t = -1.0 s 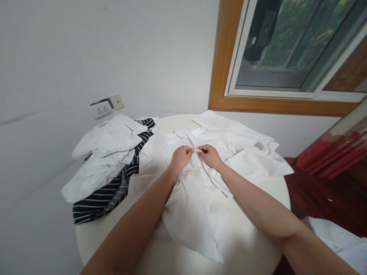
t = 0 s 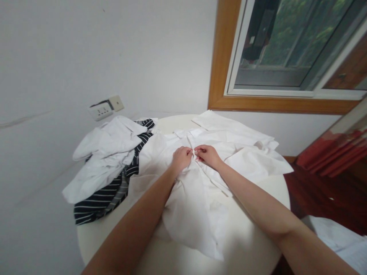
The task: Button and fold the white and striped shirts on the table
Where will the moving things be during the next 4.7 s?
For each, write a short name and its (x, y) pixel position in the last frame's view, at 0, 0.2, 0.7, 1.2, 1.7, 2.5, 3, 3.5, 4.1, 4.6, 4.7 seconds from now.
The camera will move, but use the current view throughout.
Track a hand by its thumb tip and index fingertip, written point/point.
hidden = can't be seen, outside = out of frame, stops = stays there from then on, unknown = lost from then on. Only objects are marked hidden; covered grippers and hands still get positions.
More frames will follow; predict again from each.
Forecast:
white button-up shirt: (198, 180) (198, 179) (198, 179) (198, 179) (198, 179) (198, 178) (198, 172) (199, 152) stops
left hand: (190, 151)/(192, 152) (190, 150)/(192, 153) (191, 151)/(191, 154) (190, 152)/(190, 153) (191, 152)/(191, 152) (192, 161)/(190, 155) (191, 156)/(191, 154) (201, 166)/(200, 165) (198, 166)/(198, 167) (199, 163)/(198, 168) (198, 163)/(198, 168)
right hand: (196, 153)/(194, 151) (196, 153)/(194, 151) (197, 153)/(193, 153) (195, 149)/(195, 153) (196, 149)/(196, 154) (205, 170)/(206, 171) (205, 160)/(203, 162) (207, 165)/(203, 166) (206, 164)/(202, 165) (205, 162)/(200, 161) (205, 163)/(200, 161)

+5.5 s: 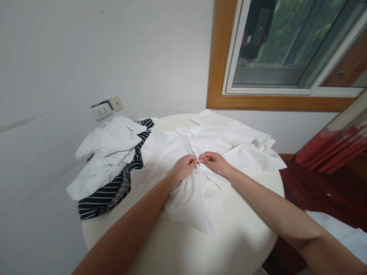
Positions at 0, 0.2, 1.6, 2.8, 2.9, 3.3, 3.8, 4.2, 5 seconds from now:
white button-up shirt: (197, 151) (197, 151) (197, 149) (197, 168) (198, 168) (198, 170) (196, 169) (195, 169) (192, 173)
left hand: (197, 161)/(197, 165) (196, 160)/(196, 166) (197, 156)/(195, 162) (188, 169)/(186, 154) (187, 171)/(186, 156) (186, 174)/(186, 158) (148, 147)/(142, 149) (176, 148)/(177, 148) (168, 153)/(162, 157)
right hand: (201, 161)/(199, 162) (200, 162)/(198, 161) (199, 155)/(200, 162) (213, 165)/(213, 150) (215, 169)/(214, 151) (218, 175)/(216, 154) (210, 160)/(211, 150) (204, 155)/(202, 150) (190, 151)/(188, 152)

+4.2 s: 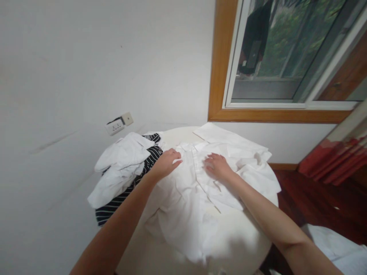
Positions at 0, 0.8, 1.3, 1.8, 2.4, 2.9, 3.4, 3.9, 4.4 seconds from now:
white button-up shirt: (198, 180) (195, 184) (197, 180) (196, 181) (190, 179) (190, 183) (192, 184) (199, 181) (199, 180)
left hand: (181, 161)/(181, 161) (173, 165)/(168, 169) (180, 163)/(176, 155) (164, 146)/(162, 148) (119, 116)/(107, 112) (174, 151)/(176, 151) (179, 159)/(177, 152) (187, 164)/(184, 156) (187, 164)/(184, 157)
right hand: (206, 167)/(204, 162) (193, 163)/(191, 164) unknown

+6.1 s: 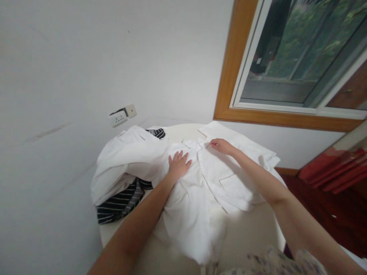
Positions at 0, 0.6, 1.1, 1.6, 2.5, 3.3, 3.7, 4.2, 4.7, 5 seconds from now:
white button-up shirt: (201, 177) (200, 170) (200, 167) (202, 164) (199, 150) (204, 148) (203, 147) (203, 148) (202, 146) (201, 152)
left hand: (191, 161)/(188, 154) (193, 155)/(192, 149) (189, 167)/(191, 160) (197, 211)/(206, 192) (183, 143)/(181, 138) (186, 159)/(190, 156) (190, 145)/(189, 145) (190, 135)/(186, 132) (175, 126)/(168, 124) (174, 143)/(164, 146)
right hand: (212, 146)/(210, 147) (203, 166)/(202, 157) (209, 167)/(205, 160) (222, 182)/(215, 173) (221, 155)/(218, 154) (229, 146)/(225, 150) (214, 167)/(213, 160) (220, 154)/(217, 157) (246, 136)/(245, 138) (235, 149)/(240, 148)

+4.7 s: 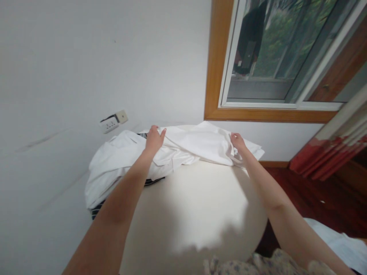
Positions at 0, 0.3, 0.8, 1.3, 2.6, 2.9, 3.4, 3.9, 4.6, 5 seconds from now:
white button-up shirt: (192, 145) (191, 151) (196, 144) (201, 191) (198, 189) (199, 188) (198, 189) (198, 187) (196, 182) (197, 182)
left hand: (165, 129)/(158, 127) (165, 145)/(155, 148) (153, 125)/(159, 129) (187, 160)/(187, 162) (180, 159)/(180, 153) (180, 160)/(177, 153) (183, 165)/(185, 158) (189, 165)/(185, 153) (168, 142)/(166, 142) (160, 143)/(159, 143)
right hand: (232, 133)/(232, 136) (223, 146)/(228, 145) (248, 126)/(240, 130) (225, 160)/(218, 158) (200, 163)/(200, 155) unknown

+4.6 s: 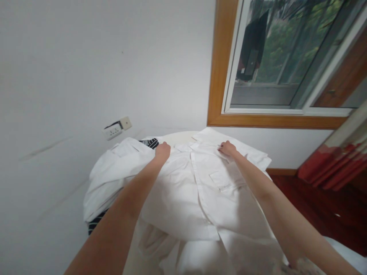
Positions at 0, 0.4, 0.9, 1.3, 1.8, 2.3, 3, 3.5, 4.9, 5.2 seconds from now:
white button-up shirt: (200, 192) (201, 194) (196, 148) (196, 160) (196, 158) (194, 161) (195, 167) (196, 167) (198, 165) (199, 170)
left hand: (171, 149)/(169, 149) (163, 151)/(162, 151) (166, 101)/(162, 90) (191, 158)/(192, 150) (193, 193)/(187, 190) (164, 190)/(155, 200) (173, 196)/(178, 194) (179, 226)/(187, 205) (197, 190)/(197, 186) (206, 219)/(210, 217)
right hand: (219, 149)/(222, 147) (240, 146)/(246, 146) (231, 101)/(233, 96) (212, 150)/(208, 148) (208, 186)/(205, 177) (215, 159)/(212, 161) (212, 161)/(210, 156) (246, 178)/(237, 174) (264, 174)/(259, 169) (269, 181)/(261, 180)

